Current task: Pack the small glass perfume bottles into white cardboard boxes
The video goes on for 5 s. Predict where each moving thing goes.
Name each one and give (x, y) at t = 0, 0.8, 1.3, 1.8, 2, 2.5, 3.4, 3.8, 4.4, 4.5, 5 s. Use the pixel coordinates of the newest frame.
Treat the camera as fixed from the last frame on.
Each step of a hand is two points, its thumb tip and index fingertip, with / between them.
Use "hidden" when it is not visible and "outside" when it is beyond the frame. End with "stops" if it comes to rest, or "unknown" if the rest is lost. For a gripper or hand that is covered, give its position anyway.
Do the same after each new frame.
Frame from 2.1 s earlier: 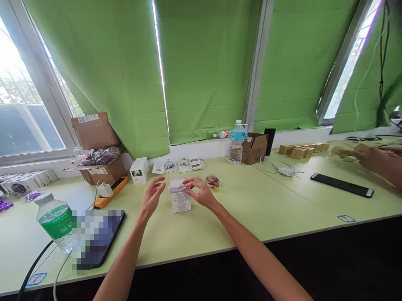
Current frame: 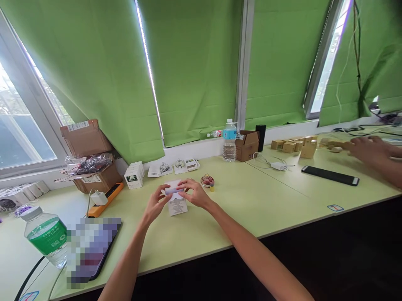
white cardboard perfume box: (177, 199) (175, 199) (174, 195) (162, 195) (162, 197) (160, 196) (156, 193) stops
round pink glass perfume bottle: (207, 181) (207, 181) (207, 181) (207, 181) (207, 181) (205, 181) (199, 186) (192, 191) (179, 202) stops
left hand: (171, 195)/(172, 188) (174, 202)/(169, 184) (172, 201)/(170, 189) (159, 195)/(155, 193) (157, 196)/(152, 192) unknown
right hand: (181, 194)/(176, 189) (181, 195)/(176, 184) (184, 184)/(183, 175) (185, 190)/(183, 189) (192, 180)/(189, 180) (206, 179)/(210, 173) (199, 185)/(202, 186) (194, 193)/(192, 188) (181, 200)/(179, 196) (184, 191)/(182, 191) (207, 190)/(209, 185)

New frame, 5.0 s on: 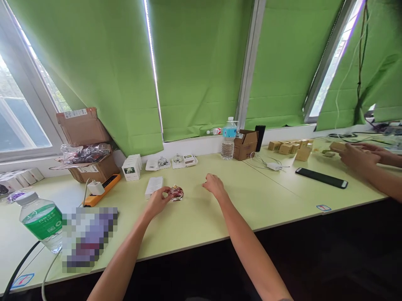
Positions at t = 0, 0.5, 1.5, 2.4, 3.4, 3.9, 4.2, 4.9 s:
gold perfume cap: (204, 184) (201, 183) (190, 189) (187, 192) (187, 192) (185, 193) (185, 191) (183, 180)
right hand: (204, 185)/(206, 181) (201, 189)/(199, 187) (191, 196)/(188, 190) (189, 193)/(186, 191) (189, 194)/(183, 190) (191, 195)/(185, 197) (188, 192)/(184, 192) (184, 183)/(181, 181)

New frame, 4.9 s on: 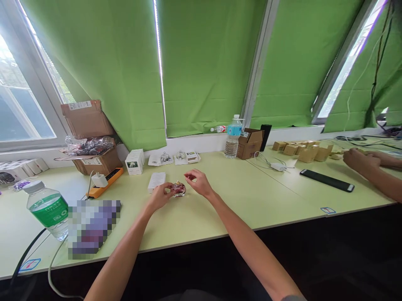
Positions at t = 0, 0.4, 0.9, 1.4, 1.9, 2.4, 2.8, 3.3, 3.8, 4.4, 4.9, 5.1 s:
gold perfume cap: (187, 176) (183, 180) (182, 179) (179, 182) stops
right hand: (187, 179)/(184, 177) (184, 181)/(182, 179) (182, 180)/(180, 178) (180, 183)/(177, 182) (180, 184)/(178, 184) stops

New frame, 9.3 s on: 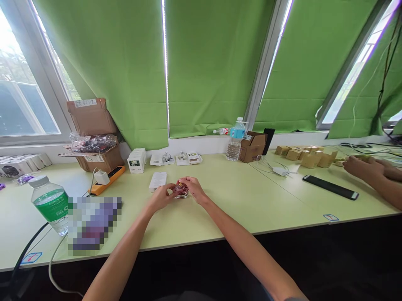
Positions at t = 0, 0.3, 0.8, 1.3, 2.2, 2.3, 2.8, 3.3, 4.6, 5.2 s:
gold perfume cap: (180, 181) (179, 182) (179, 181) (179, 182) (198, 186) (197, 187) (196, 182) (187, 176) (182, 181) (181, 182)
right hand: (180, 180)/(179, 183) (180, 180)/(179, 183) (180, 180)/(179, 183) (180, 180)/(179, 183) (196, 182)/(198, 181) (196, 187)/(197, 184) (196, 184)/(195, 183) (189, 176)/(189, 172) (182, 183)/(179, 180) (181, 183)/(179, 181)

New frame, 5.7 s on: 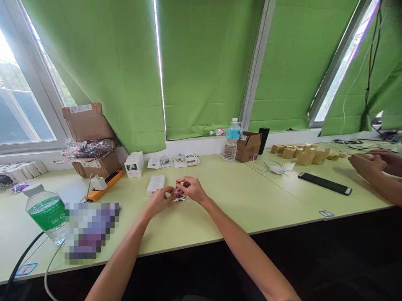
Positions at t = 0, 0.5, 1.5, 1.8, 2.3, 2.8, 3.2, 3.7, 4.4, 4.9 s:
white cardboard perfume box: (156, 184) (156, 184) (156, 184) (156, 184) (156, 184) (157, 184) (157, 183) (160, 181) (174, 177) (175, 184)
round pink glass perfume bottle: (179, 195) (179, 195) (179, 195) (179, 194) (179, 196) (185, 186) (189, 183) stops
gold perfume cap: (178, 185) (178, 185) (178, 185) (178, 185) (178, 186) (185, 178) (190, 175) stops
left hand: (177, 195)/(177, 193) (176, 195)/(177, 193) (176, 195)/(177, 192) (176, 195)/(177, 192) (176, 194)/(176, 191) (159, 184)/(158, 183) (165, 188)/(152, 181) (163, 187)/(152, 177) (177, 192)/(167, 174) (169, 185)/(168, 178)
right hand: (178, 186)/(177, 185) (178, 186)/(177, 185) (179, 184)/(177, 182) (180, 181)/(178, 184) (178, 194)/(178, 190) (186, 187)/(187, 183) (189, 180)/(193, 175) (183, 184)/(184, 189) (179, 184)/(179, 183) (179, 188)/(179, 183)

